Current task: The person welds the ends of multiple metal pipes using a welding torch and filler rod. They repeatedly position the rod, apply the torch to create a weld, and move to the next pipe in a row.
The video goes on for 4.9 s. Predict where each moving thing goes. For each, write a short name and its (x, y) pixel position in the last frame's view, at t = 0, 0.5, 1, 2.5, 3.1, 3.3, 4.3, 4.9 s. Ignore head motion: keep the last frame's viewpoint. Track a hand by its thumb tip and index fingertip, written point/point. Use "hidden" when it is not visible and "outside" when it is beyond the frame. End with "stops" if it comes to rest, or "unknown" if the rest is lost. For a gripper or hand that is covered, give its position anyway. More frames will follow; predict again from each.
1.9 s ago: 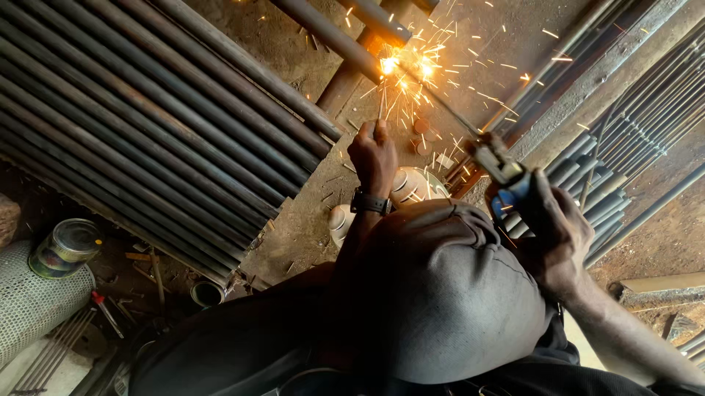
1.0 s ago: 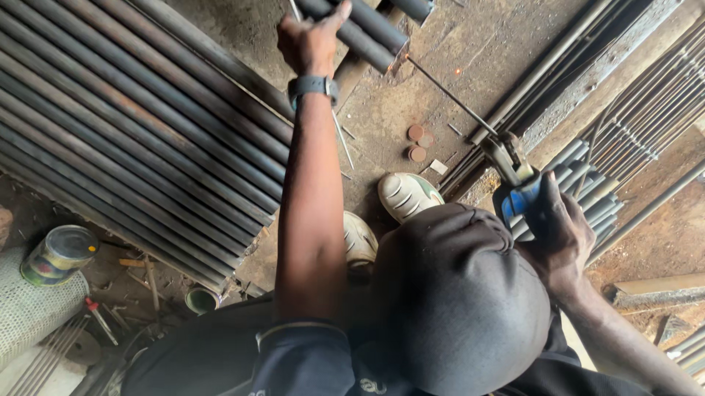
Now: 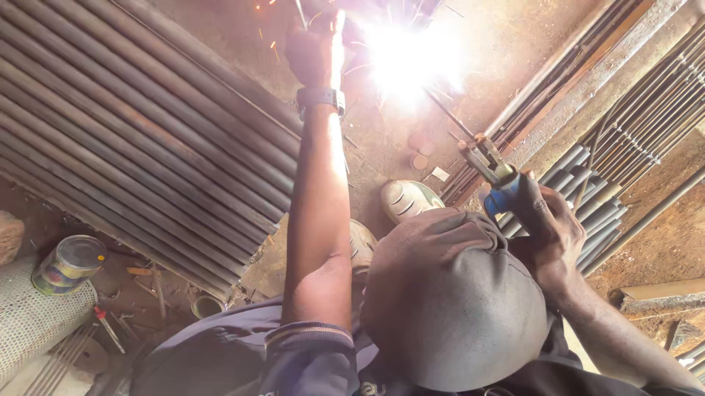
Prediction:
blue electrode holder with electrode: (502, 185) (522, 188) (532, 89) (516, 78) stops
thin metal filler rod: (322, 84) (321, 82) (266, 82) hidden (266, 114) (275, 105) (293, 102) (364, 127)
dark gray steel pipe: (347, 31) (351, 35) (386, 20) stops
gray steel pipe: (218, 66) (218, 66) (218, 66) (218, 66) (288, 74) (315, 60) (328, 41) (326, 41)
small rusty metal disc: (415, 141) (415, 141) (415, 141) (415, 141) (427, 113) (419, 122) (372, 74) (376, 75)
left hand: (338, 11)/(304, 13) (337, 11)/(302, 23) outside (204, 79)/(187, 79) (318, 85)/(281, 57) (337, 59)/(301, 35) (327, 46)/(291, 19) (368, 126)/(370, 124)
right hand: (491, 228)/(524, 178) (490, 216)/(551, 168) (511, 99)/(526, 77) (416, 120)/(417, 118) (427, 123)/(428, 109) (416, 121)/(418, 108) (364, 82)/(372, 67) (371, 81)/(376, 67)

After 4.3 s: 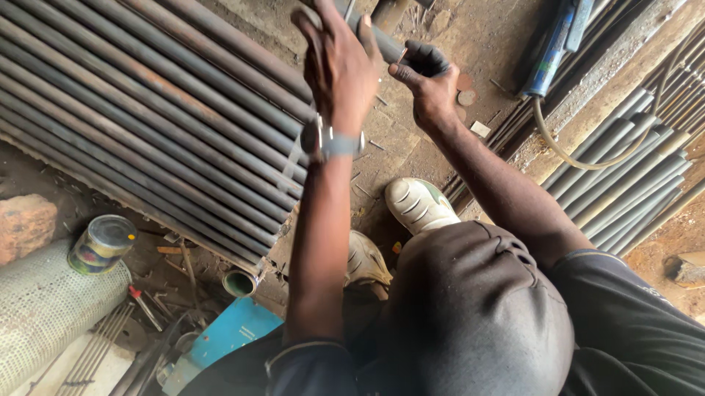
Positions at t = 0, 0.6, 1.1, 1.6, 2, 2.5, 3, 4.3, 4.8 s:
blue electrode holder with electrode: (554, 49) (554, 49) (554, 49) (621, 91) (567, 184) (519, 188) (520, 186) (527, 187) (533, 188)
thin metal filler rod: (319, 93) (394, 116) (399, 109) (403, 112) (405, 108) (408, 109) (412, 109) (412, 109) (343, 77)
gray steel pipe: (361, 27) (356, 24) (357, 21) (357, 21) (357, 21) (357, 21) (357, 21) (357, 21) (344, 30)
left hand: (358, 30)/(317, 0) (398, 115)/(401, 113) (398, 107)/(404, 109) (403, 107)/(409, 107) (405, 105)/(411, 109) (408, 106)/(414, 108) (411, 105)/(415, 107) (410, 106)/(414, 111) (344, 30)/(328, 25)
right hand: (396, 68)/(405, 50) (403, 66)/(409, 50) (545, 12)/(551, 3) (659, 87)/(641, 79) (535, 221)/(604, 173) (513, 228)/(553, 182) (516, 226)/(551, 179) (523, 218)/(565, 182) (531, 212)/(574, 179)

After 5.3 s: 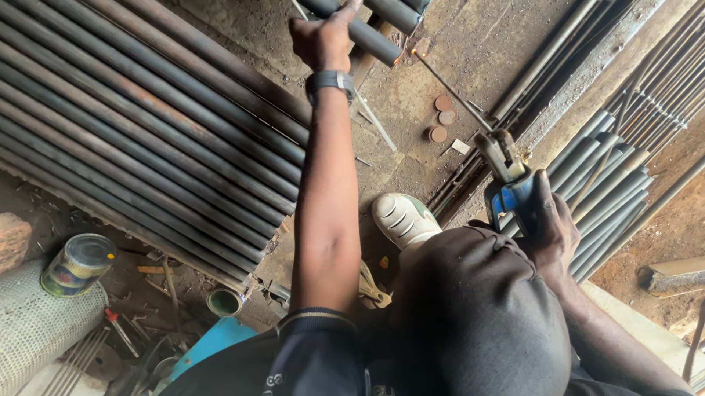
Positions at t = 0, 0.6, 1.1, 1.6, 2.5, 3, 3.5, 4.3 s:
blue electrode holder with electrode: (512, 185) (505, 176) (505, 180) (531, 172) (523, 69) stops
thin metal filler rod: (344, 75) (336, 73) (337, 70) (336, 73) (295, 126) (269, 159) (298, 104) (321, 84)
gray steel pipe: (355, 31) (358, 28) (354, 25) (352, 29) (377, 26) (396, 24) stops
rusty brown steel pipe: (231, 64) (231, 64) (231, 64) (231, 64) (231, 64) (265, 89) (318, 53) (330, 45)
small rusty metal disc: (443, 102) (443, 102) (443, 102) (443, 102) (443, 102) (443, 127) (429, 135) (384, 79)
left hand: outside/(326, 11) outside/(310, 10) outside/(319, 12) outside/(321, 13) unknown
right hand: (518, 206)/(544, 173) (504, 212)/(532, 166) (487, 218)/(532, 165) (497, 204)/(566, 155) (461, 94)/(467, 89) (450, 123)/(452, 123) (429, 135)/(426, 124) (381, 90)/(386, 74)

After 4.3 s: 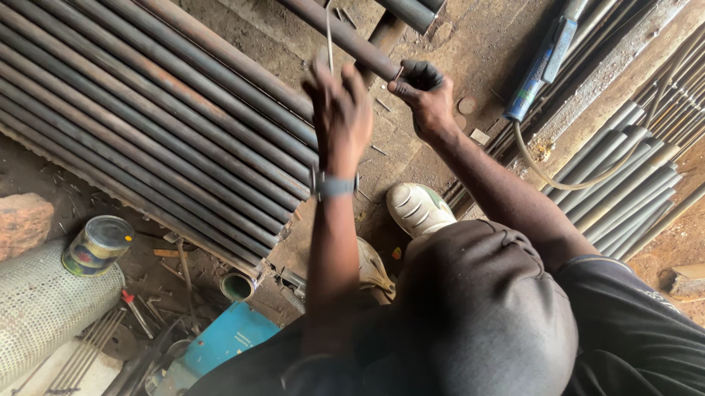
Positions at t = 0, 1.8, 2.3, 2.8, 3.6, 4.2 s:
blue electrode holder with electrode: (545, 66) (545, 66) (613, 114) (528, 186) (519, 192) (521, 191)
thin metal filler rod: (333, 77) (394, 123) (396, 124) (397, 123) (401, 125) hidden
left hand: (350, 57)/(306, 44) (396, 123)/(396, 123) (398, 127)/(401, 126) (399, 125)/(400, 122) (403, 127)/(404, 126) (405, 127)/(409, 129)
right hand: (394, 84)/(401, 67) (547, 32)/(584, 30) (630, 113)/(618, 98) (511, 216)/(554, 167) (489, 233)/(539, 170) (504, 225)/(549, 172)

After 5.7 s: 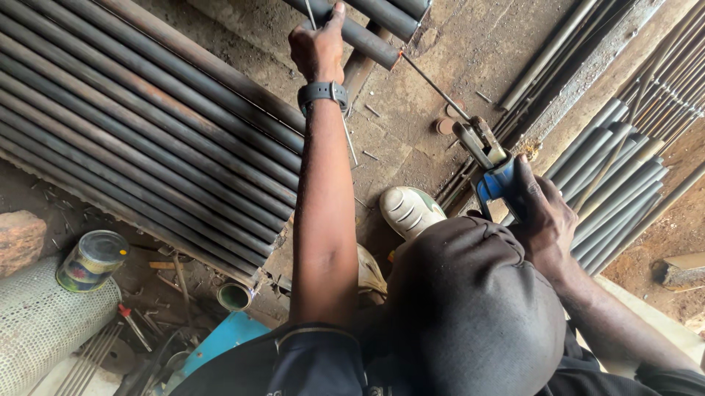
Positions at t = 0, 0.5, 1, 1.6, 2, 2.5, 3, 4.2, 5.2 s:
blue electrode holder with electrode: (496, 171) (494, 169) (536, 159) (538, 66) (521, 66) stops
thin metal filler rod: (332, 79) (331, 77) (332, 77) (333, 83) (336, 88) (257, 172) (291, 122) (337, 134) (358, 169)
rusty brown steel pipe: (350, 32) (347, 26) (350, 28) (355, 34) (362, 39) stops
gray-brown steel pipe: (215, 66) (215, 66) (215, 66) (215, 66) (215, 66) (241, 115) (289, 82) (307, 53) (312, 59)
small rusty metal disc: (454, 109) (454, 109) (454, 109) (454, 109) (449, 113) (465, 125) (417, 144) (370, 90) (366, 94)
left hand: (343, 3)/(325, 27) (338, 4)/(327, 28) (341, 1)/(333, 32) outside/(329, 13) outside/(334, 4) (296, 133)/(259, 118) (326, 82)/(295, 75) (343, 98)/(320, 89) (362, 171)/(356, 167)
right hand: (503, 208)/(525, 157) (500, 210)/(516, 168) (518, 198)/(563, 140) (550, 41)/(565, 30) (458, 115)/(438, 109) (461, 119)/(467, 105) (416, 146)/(414, 129) (374, 99)/(377, 85) (374, 96)/(378, 85)

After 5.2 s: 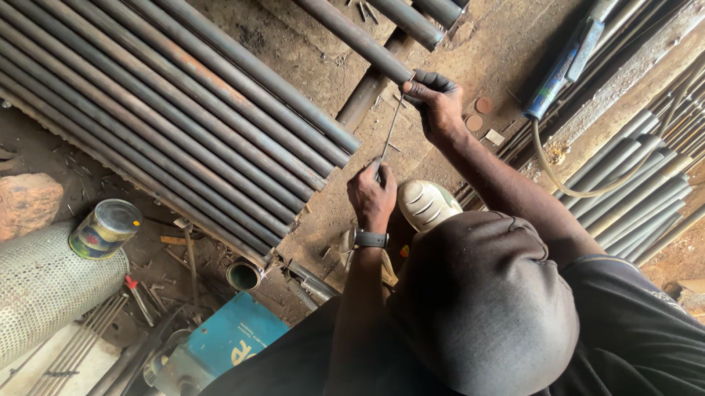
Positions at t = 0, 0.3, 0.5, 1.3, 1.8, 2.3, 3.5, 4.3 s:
blue electrode holder with electrode: (565, 66) (565, 66) (565, 66) (565, 68) (633, 144) (526, 189) (545, 186) (534, 191)
thin metal filler rod: (381, 161) (386, 157) (389, 155) (392, 155) (389, 156) (391, 153) (407, 150) (337, 63)
left hand: (385, 162)/(379, 158) (391, 154)/(390, 152) (394, 152)/(389, 149) (393, 153)/(393, 154) (392, 151)/(391, 152) (397, 150)/(394, 149) (413, 143)/(408, 151) (351, 13)/(344, 16)
right hand: (408, 86)/(413, 75) (407, 87)/(412, 75) (408, 86)/(413, 74) (575, 46)/(590, 55) (637, 143)/(628, 114) (502, 229)/(552, 173) (510, 228)/(573, 171) (522, 218)/(561, 177)

